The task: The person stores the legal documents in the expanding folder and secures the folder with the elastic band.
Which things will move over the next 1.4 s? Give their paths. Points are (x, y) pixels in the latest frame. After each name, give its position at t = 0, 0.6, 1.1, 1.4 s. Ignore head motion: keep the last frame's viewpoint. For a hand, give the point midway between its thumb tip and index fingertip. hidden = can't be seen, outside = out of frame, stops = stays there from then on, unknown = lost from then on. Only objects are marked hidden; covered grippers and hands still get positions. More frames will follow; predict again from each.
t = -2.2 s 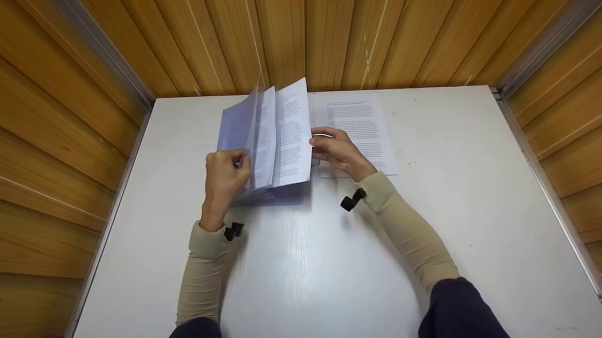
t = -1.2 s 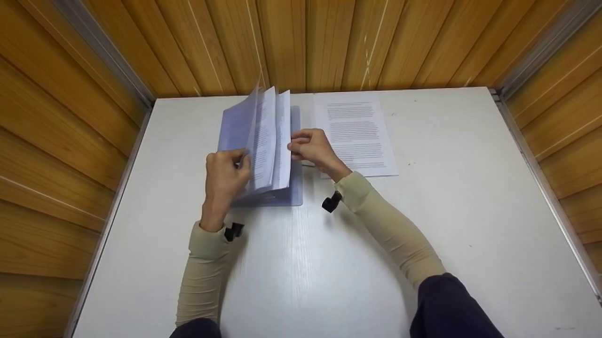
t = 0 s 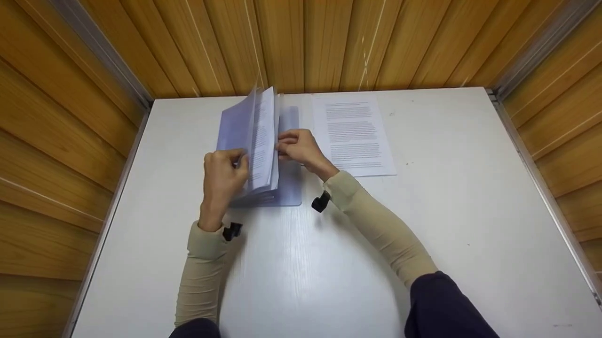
right hand: (281, 146) (296, 140) (320, 134) (338, 131)

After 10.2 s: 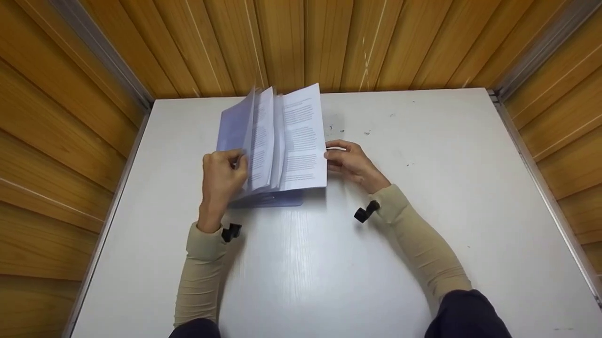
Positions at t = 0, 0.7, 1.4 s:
right hand: (328, 154) (314, 155) (303, 157)

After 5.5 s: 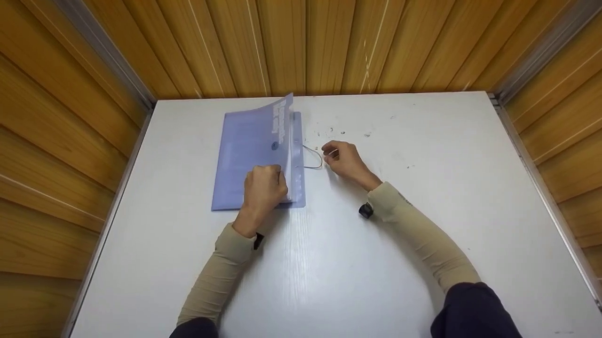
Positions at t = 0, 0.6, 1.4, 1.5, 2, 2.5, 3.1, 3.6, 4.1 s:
thin elastic cord loop: (316, 158) (316, 158) (315, 157) (316, 157) (312, 155) (304, 154) (301, 153) (293, 152) (285, 153)
left hand: (282, 182) (294, 176) (287, 172) (286, 174) (287, 178) unknown
right hand: (330, 158) (330, 161) (327, 162) (326, 162) (320, 163) (309, 158) (304, 156) (295, 154) (288, 155)

